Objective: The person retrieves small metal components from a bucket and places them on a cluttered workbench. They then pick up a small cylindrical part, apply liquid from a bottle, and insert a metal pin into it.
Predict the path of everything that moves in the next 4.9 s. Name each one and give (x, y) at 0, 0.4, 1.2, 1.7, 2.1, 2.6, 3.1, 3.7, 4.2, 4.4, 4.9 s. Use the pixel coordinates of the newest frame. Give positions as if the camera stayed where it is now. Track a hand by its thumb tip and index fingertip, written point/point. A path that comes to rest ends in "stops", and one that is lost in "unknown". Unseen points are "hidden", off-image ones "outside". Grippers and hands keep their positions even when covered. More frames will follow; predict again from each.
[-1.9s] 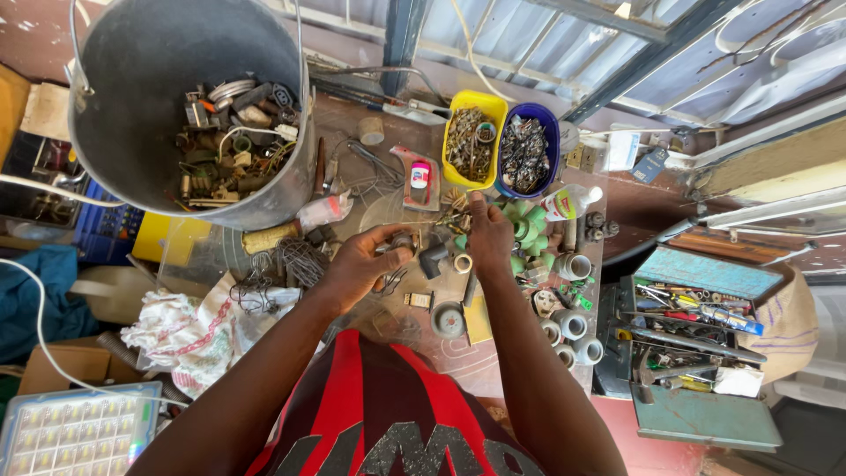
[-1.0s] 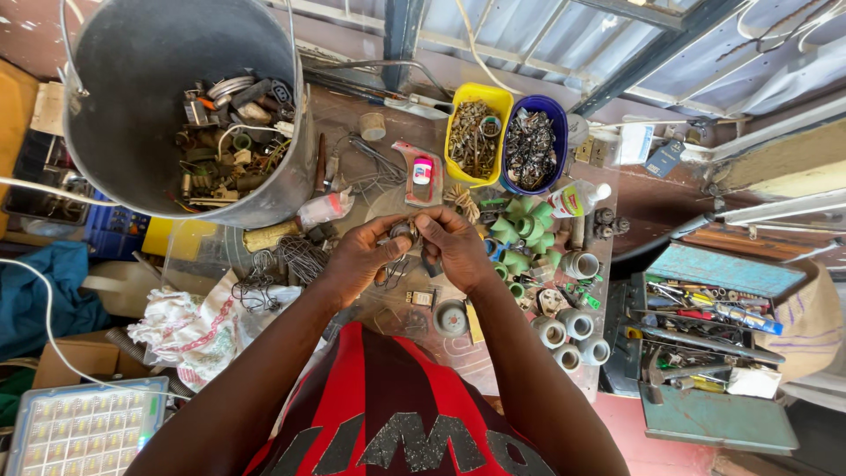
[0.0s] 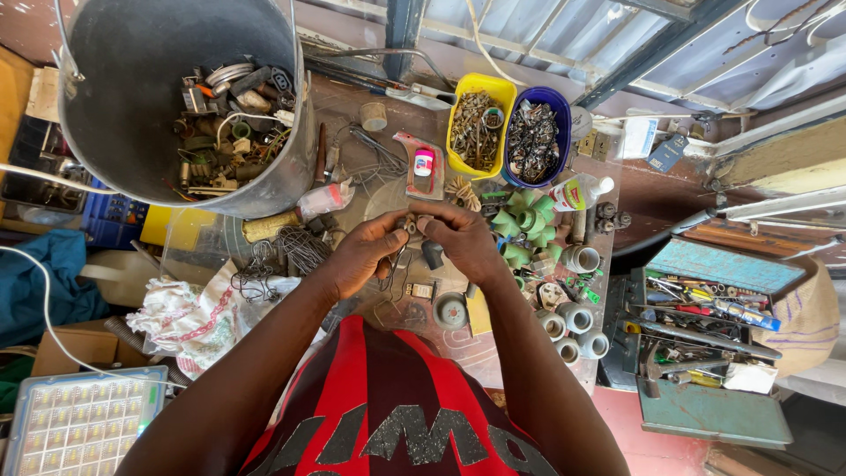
dark cylindrical metal part: (408, 225) (409, 233) (410, 228) (409, 228) (409, 223) (399, 219) (403, 223) (404, 230) (406, 229) (401, 232) (369, 214)
tangled piece of dark wire: (398, 264) (397, 269) (395, 268) (393, 269) (394, 263) (387, 255) hidden hidden hidden hidden (381, 249)
left hand: (403, 231)/(416, 215) (405, 236)/(415, 221) (411, 234)/(417, 217) (408, 233)/(418, 218) (407, 228)/(417, 214) (394, 224)/(403, 210) (403, 241)/(396, 181) (408, 255)/(398, 175) (411, 255)/(401, 210) (408, 254)/(400, 213) (368, 216)/(380, 199)
right hand: (422, 223)/(413, 210) (420, 235)/(419, 229) (449, 214)/(441, 220) (478, 205)/(465, 205) (525, 170)/(492, 169) (559, 105)/(508, 119) (429, 211)/(422, 202) (424, 217)/(417, 212) (432, 227)/(415, 225) (422, 232)/(404, 226) (432, 224)/(419, 220)

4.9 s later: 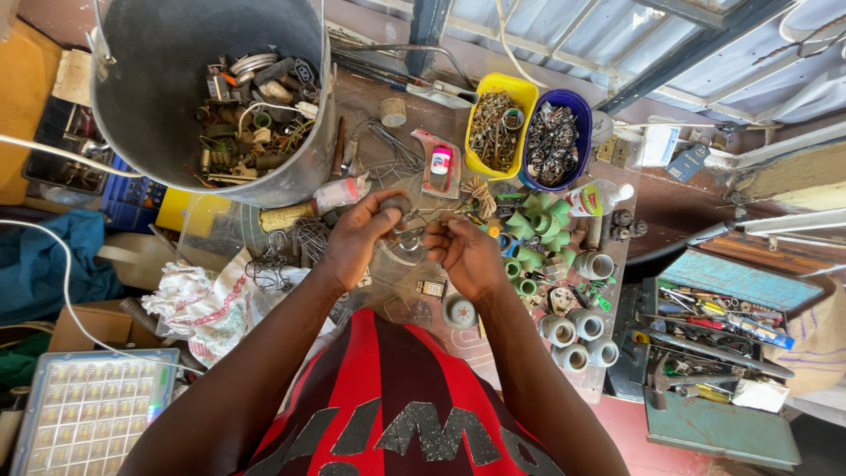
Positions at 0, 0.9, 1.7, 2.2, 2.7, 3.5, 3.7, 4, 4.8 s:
dark cylindrical metal part: (395, 208) (407, 225) (411, 221) (424, 241) (425, 231) (416, 221) (414, 220) (406, 213) (412, 226)
tangled piece of dark wire: (404, 243) (413, 264) hidden hidden hidden hidden hidden hidden (396, 260)
left hand: (395, 210)/(406, 194) (407, 227)/(421, 225) (423, 244)/(424, 212) (420, 266)/(421, 182) (428, 255)/(432, 212) (425, 241)/(423, 207) (424, 240)/(422, 206) (419, 232)/(415, 198) (392, 209)/(414, 206)
right hand: (455, 223)/(442, 218) (412, 218)/(418, 212) (436, 213)/(440, 215) (434, 226)/(421, 222) (473, 200)/(465, 211) (534, 152)/(525, 135) (527, 147)/(522, 129) (543, 151)/(545, 130) (423, 238)/(415, 201)

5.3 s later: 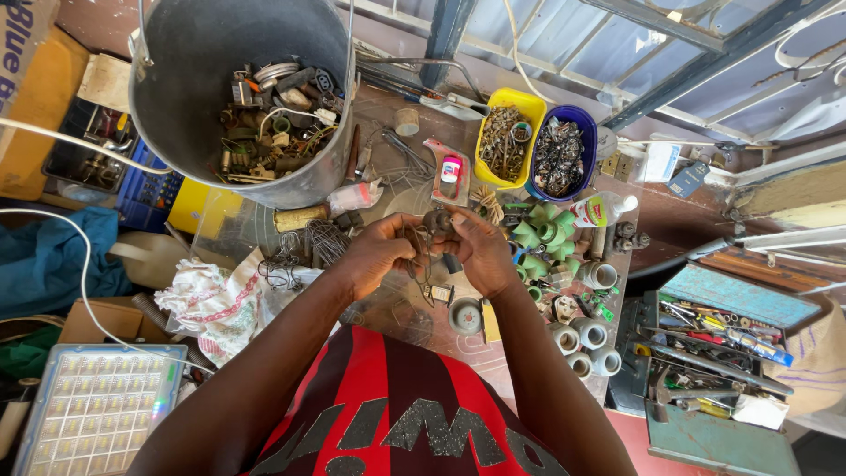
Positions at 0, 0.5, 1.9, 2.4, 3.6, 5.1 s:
dark cylindrical metal part: (439, 222) (465, 228) (650, 279) (625, 258) hidden hidden
tangled piece of dark wire: (419, 258) (403, 256) (465, 300) (460, 294) (364, 254) hidden
large grey bucket of scrap: (243, 91) (243, 91) (243, 91) (243, 91) (243, 91) (301, 85)
left hand: (414, 249)/(427, 227) (416, 222)/(430, 221) (490, 260)/(496, 264) (484, 256)/(488, 259) (335, 238)/(344, 219) (314, 169)/(324, 149)
right hand: (459, 217)/(442, 206) (489, 221)/(457, 212) (668, 278)/(656, 272) (634, 258)/(630, 248) (391, 259)/(381, 252) (332, 50)/(309, 36)

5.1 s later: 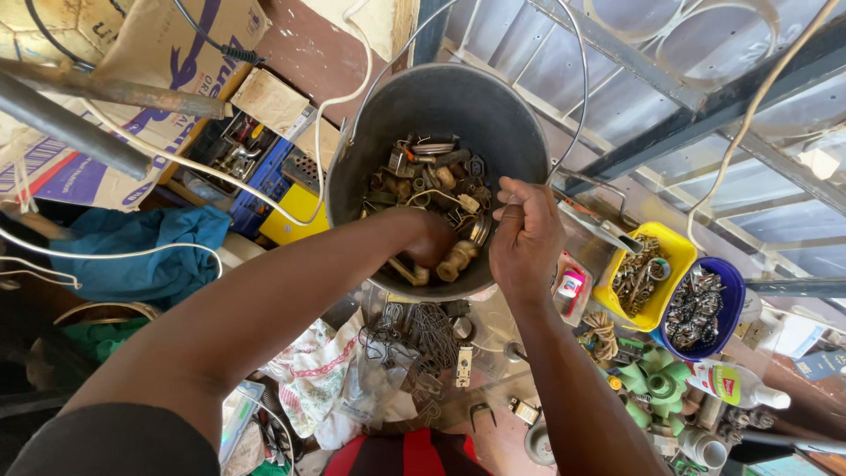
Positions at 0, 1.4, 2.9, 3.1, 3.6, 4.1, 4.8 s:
beige ribbed fitting: (456, 260) (446, 272) (427, 332) (429, 350) (431, 367) stops
flat cream plastic strip: hidden hidden (389, 249) (389, 249) (389, 249) (415, 238) (444, 225)
left hand: (434, 271)/(445, 251) (428, 281)/(431, 264) (425, 357)/(413, 331) (416, 365)/(408, 307) (329, 301)/(333, 287) (408, 226)/(436, 220) (417, 209)/(433, 208)
right hand: (521, 197)/(505, 180) (513, 203)/(498, 192) (499, 194)/(490, 190) (501, 192)/(489, 189) (502, 198)/(492, 195) (501, 202)/(489, 192) (509, 207)/(494, 197)

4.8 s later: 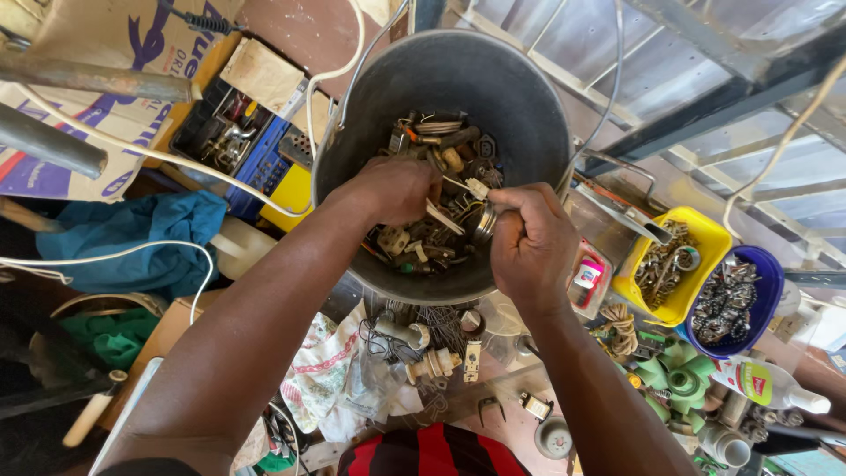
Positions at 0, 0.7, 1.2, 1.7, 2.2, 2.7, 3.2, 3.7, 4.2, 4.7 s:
large grey bucket of scrap: (442, 167) (445, 160) (443, 164) (444, 171) (449, 162) (451, 166) (457, 167) stops
flat cream plastic strip: (444, 218) (464, 216) (466, 178) (471, 167) (500, 164) (475, 329) (491, 347) stops
small shiny metal valve piece: hidden hidden hidden hidden (416, 150) (349, 148) (356, 149) (361, 156) (349, 148) (348, 145)
left hand: (413, 202)/(431, 198) (447, 208)/(445, 212) (406, 233)/(413, 235) (410, 267)/(410, 268) (432, 160)/(427, 143) (372, 138)/(358, 105) (374, 140)/(371, 114) (377, 140)/(377, 123) (366, 135)/(373, 119) (364, 132)/(373, 116)
right hand: (515, 206)/(497, 196) (451, 226)/(471, 205) (505, 188)/(507, 176) (495, 189)/(500, 179) (506, 188)/(514, 171) (492, 335)/(489, 323) (456, 224)/(452, 215) (440, 222)/(443, 220) (416, 187)/(407, 182) (420, 189)/(403, 189)

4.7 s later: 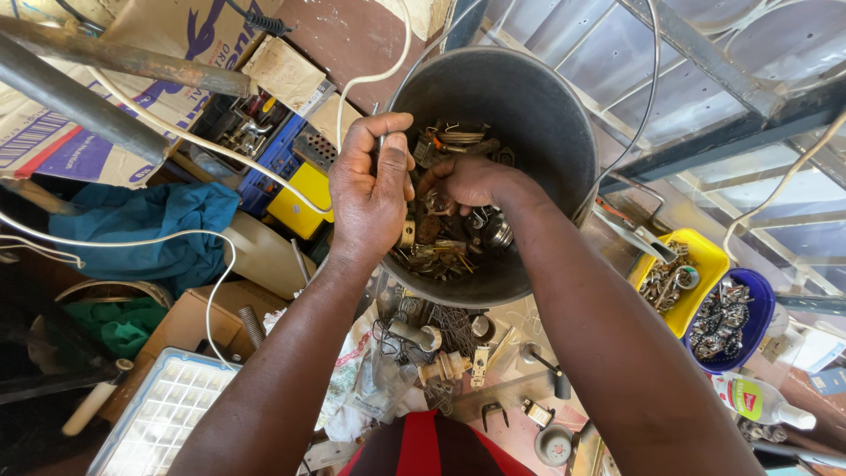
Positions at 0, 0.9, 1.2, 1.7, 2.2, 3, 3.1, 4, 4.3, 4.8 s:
large grey bucket of scrap: (486, 177) (464, 195) stops
small shiny metal valve piece: (382, 151) (418, 199) (512, 379) (515, 392) (507, 376) (511, 375) (512, 376) hidden hidden hidden
round ceramic socket with metal contacts: (436, 198) (536, 260) (554, 352) (550, 386) (535, 379) (536, 384) (538, 383) (541, 386) (564, 399) (566, 396)
left hand: (399, 139)/(409, 123) (452, 191)/(450, 172) (549, 395)/(541, 334) (544, 405)/(553, 371) (539, 381)/(531, 367) (538, 381)/(526, 366) (539, 382)/(530, 369) (551, 399)/(559, 375) (574, 414)/(576, 387) (570, 412)/(571, 385)
right hand: (440, 195)/(422, 194) (554, 268)/(541, 230) (564, 362)/(564, 318) (571, 408)/(553, 363) (558, 401)/(542, 365) (547, 379)/(526, 367) (550, 381)/(529, 364) (600, 384)/(565, 351) (629, 393)/(588, 360) (625, 384)/(586, 355)

